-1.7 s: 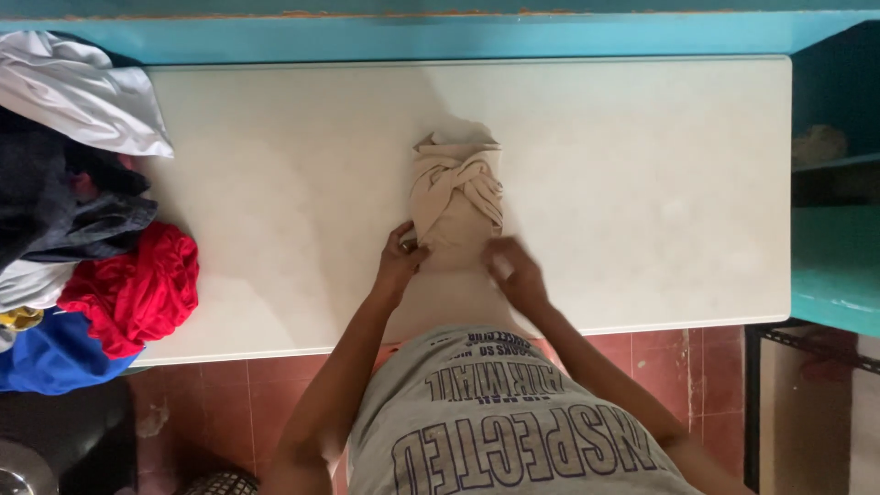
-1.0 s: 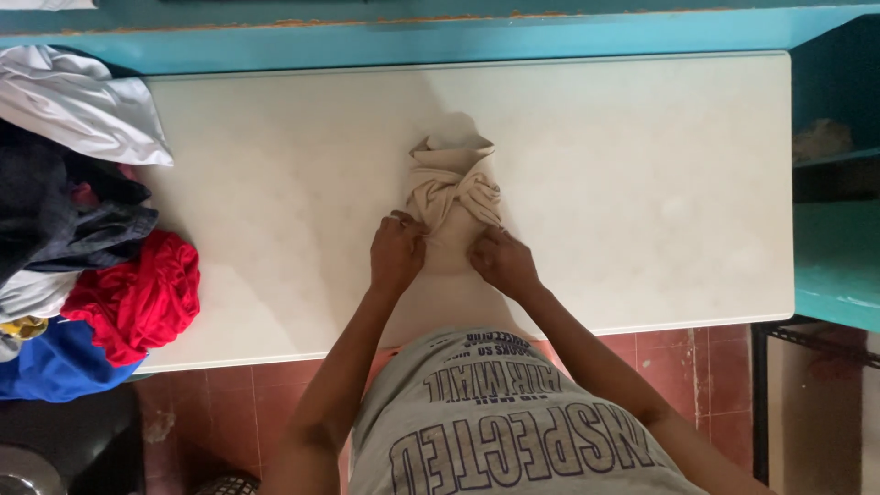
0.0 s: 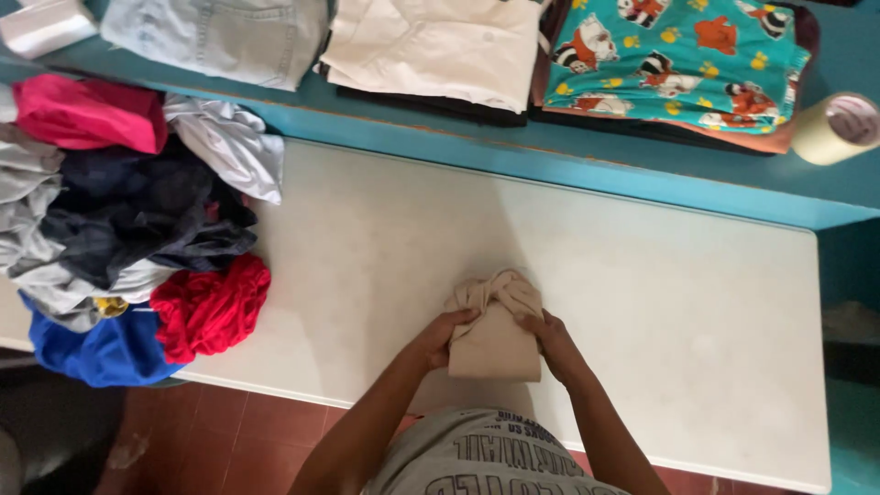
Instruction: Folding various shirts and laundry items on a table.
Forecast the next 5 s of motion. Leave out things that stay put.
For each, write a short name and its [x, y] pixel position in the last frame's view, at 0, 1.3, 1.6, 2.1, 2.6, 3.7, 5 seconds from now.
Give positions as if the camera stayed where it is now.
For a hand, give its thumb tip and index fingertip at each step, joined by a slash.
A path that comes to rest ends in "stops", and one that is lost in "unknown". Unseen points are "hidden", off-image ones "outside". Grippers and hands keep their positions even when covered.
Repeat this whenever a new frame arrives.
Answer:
beige top: [495, 325] [406, 8] stops
white T-shirt with navy sleeves: [234, 143] [234, 143] [234, 143] [234, 143] [234, 143] [459, 293] [511, 281]
left hand: [466, 301]/[486, 306] [501, 94]/[478, 76] outside [441, 6]/outside [312, 94]/[283, 66] [494, 412]/[502, 413] [356, 321]/[339, 320]
right hand: [519, 320]/[518, 314] [530, 323]/[525, 324] [516, 283]/[525, 267] [461, 26]/outside [505, 116]/[516, 91] [528, 318]/[527, 328] [626, 330]/[617, 321]

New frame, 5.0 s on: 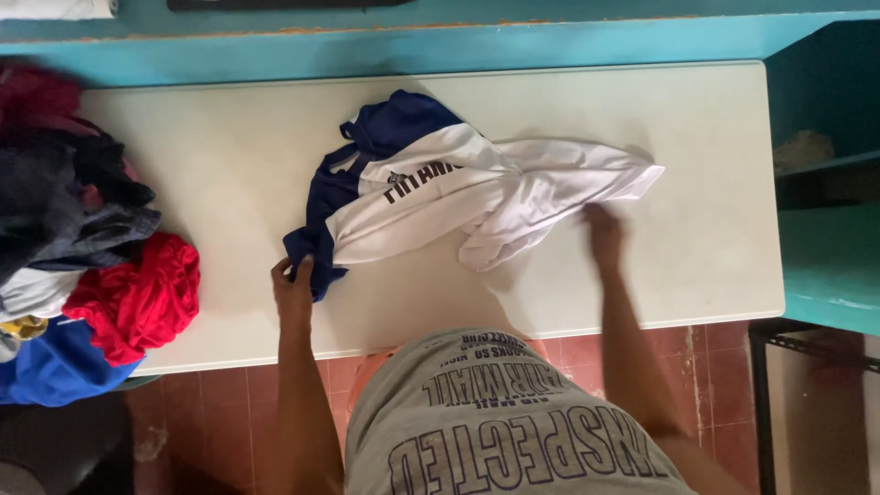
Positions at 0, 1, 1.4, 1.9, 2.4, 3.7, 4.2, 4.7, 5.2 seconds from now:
white T-shirt with navy sleeves: [467, 186] [480, 209] [487, 231] [484, 232] [528, 118] hidden hidden [418, 153] [449, 199]
left hand: [309, 257]/[293, 260] [370, 277]/[344, 290] [329, 319]/[329, 308] [318, 283]/[335, 292] [173, 41]/[210, 28] unknown
right hand: [594, 216]/[584, 209] [593, 247]/[610, 240] [642, 262]/[626, 254] [652, 254]/[657, 253] [828, 97]/[830, 91] unknown

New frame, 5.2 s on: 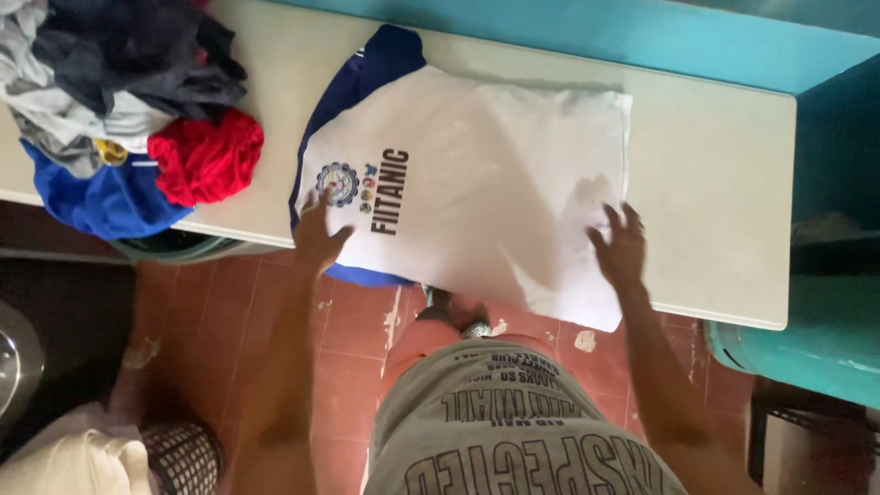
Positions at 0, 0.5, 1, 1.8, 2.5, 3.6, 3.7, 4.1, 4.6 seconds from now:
white T-shirt with navy sleeves: [474, 186] [469, 196] [476, 206] [480, 194] [495, 199] [496, 172] [496, 172] [489, 168] [487, 175]
left hand: [352, 228]/[329, 189] [368, 192]/[354, 165] [383, 170]/[372, 144] [406, 137]/[397, 108] [401, 122]/[396, 99] [419, 50]/[418, 17] [417, 54]/[417, 19] [357, 139]/[346, 104] [332, 179]/[314, 148]
right hand: [587, 235]/[605, 208] [569, 219]/[590, 196] [578, 229]/[602, 207] [590, 239]/[617, 221] [624, 159]/[653, 146] [637, 118]/[672, 103] [635, 119]/[671, 102] [630, 172]/[654, 158] [620, 184]/[644, 171]

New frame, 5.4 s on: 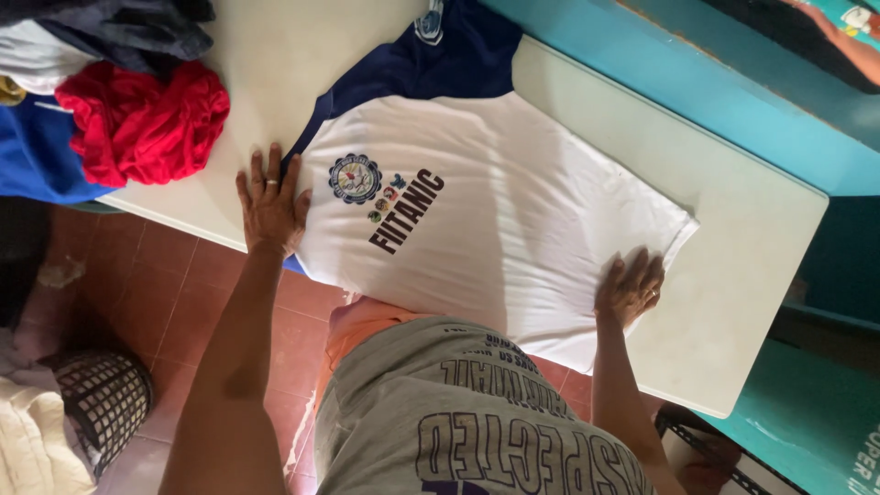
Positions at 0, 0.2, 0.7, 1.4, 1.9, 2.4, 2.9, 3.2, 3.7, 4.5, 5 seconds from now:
white T-shirt with navy sleeves: [488, 220] [486, 214] [483, 217] [487, 220] [474, 219] [470, 217] [487, 204] [482, 214] [474, 197] [474, 190] [488, 202]
left hand: [308, 192]/[294, 155] [307, 197]/[293, 161] [406, 89]/[401, 41] [432, 69]/[435, 22] [316, 106]/[284, 80] [318, 81]/[306, 70] [324, 38]/[312, 22] [251, 127]/[247, 132] [283, 277]/[274, 245] [274, 316]/[278, 312] [297, 133]/[294, 158]
right hand: [618, 259]/[647, 249] [620, 263]/[647, 253] [627, 232]/[655, 221] [642, 217]/[677, 207] [633, 271]/[664, 281] [649, 245]/[665, 255] [679, 216]/[686, 232] [674, 253]/[665, 256] [548, 355]/[575, 339] [560, 361]/[565, 359] [643, 308]/[631, 299]

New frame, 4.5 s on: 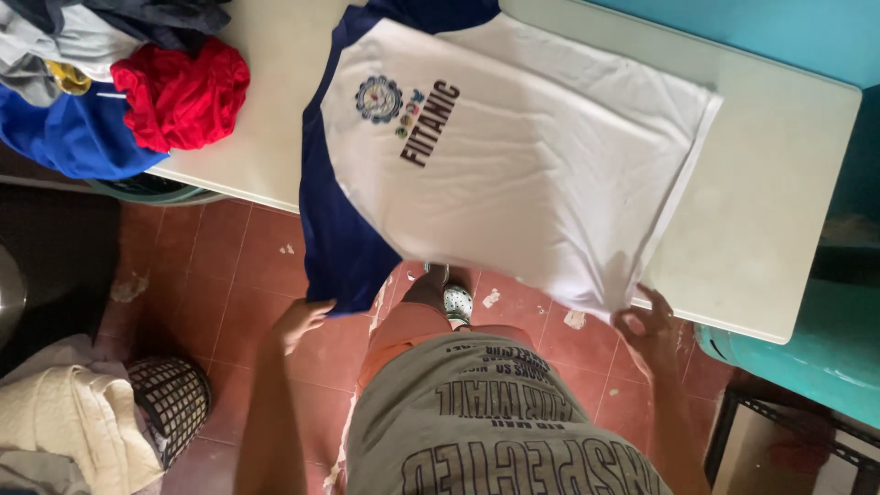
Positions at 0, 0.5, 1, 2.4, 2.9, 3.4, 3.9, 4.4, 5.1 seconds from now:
white T-shirt with navy sleeves: [506, 158] [522, 166] [519, 172] [526, 144] [500, 180] [507, 181] [497, 183] [510, 187] [531, 182]
left hand: [330, 300]/[332, 298] [338, 110]/[336, 137] [309, 152]/[298, 154] [276, 83]/[277, 82] [279, 194]/[278, 183] [289, 189]/[288, 179] [355, 181]/[334, 152] [364, 191]/[342, 158] [388, 69]/[381, 46]
right hand: [617, 315]/[622, 312] [700, 250]/[686, 244] [656, 264]/[675, 258] [744, 281]/[748, 291] [630, 306]/[652, 311] [644, 316]/[653, 320] [623, 232]/[651, 217] [639, 238]/[664, 223] [471, 109]/[483, 87]

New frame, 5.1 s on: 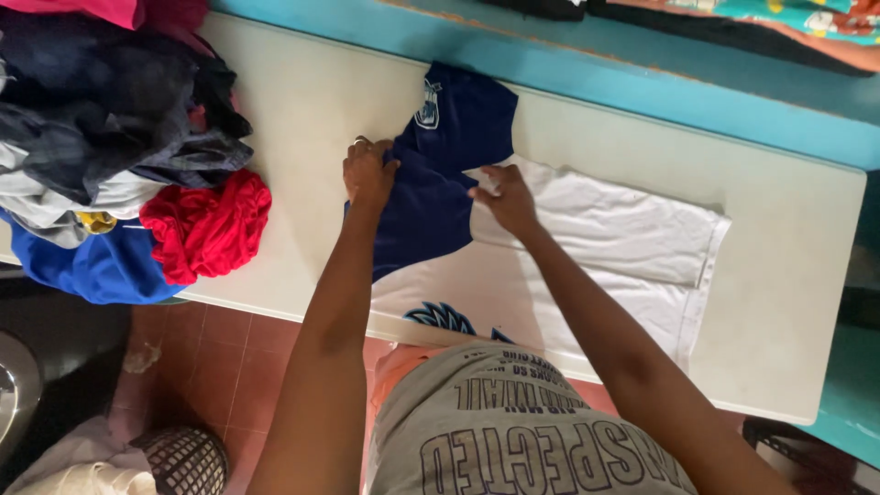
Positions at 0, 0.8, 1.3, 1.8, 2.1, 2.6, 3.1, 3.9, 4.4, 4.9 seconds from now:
white T-shirt with navy sleeves: [536, 247] [541, 250] [535, 253] [513, 240] [517, 254] [516, 251] [515, 252] stops
left hand: [396, 161]/[388, 142] [388, 167]/[392, 158] [345, 265]/[356, 265] [376, 254]/[376, 232] [396, 257]/[381, 225] stops
right hand: [474, 190]/[484, 170] [468, 200]/[475, 190] [437, 285]/[433, 279] [526, 277]/[526, 266] [664, 325]/[679, 316] [673, 300]/[687, 293] [675, 310]/[684, 313] [674, 350]/[678, 350] [671, 362]/[682, 363] [674, 345]/[686, 343]

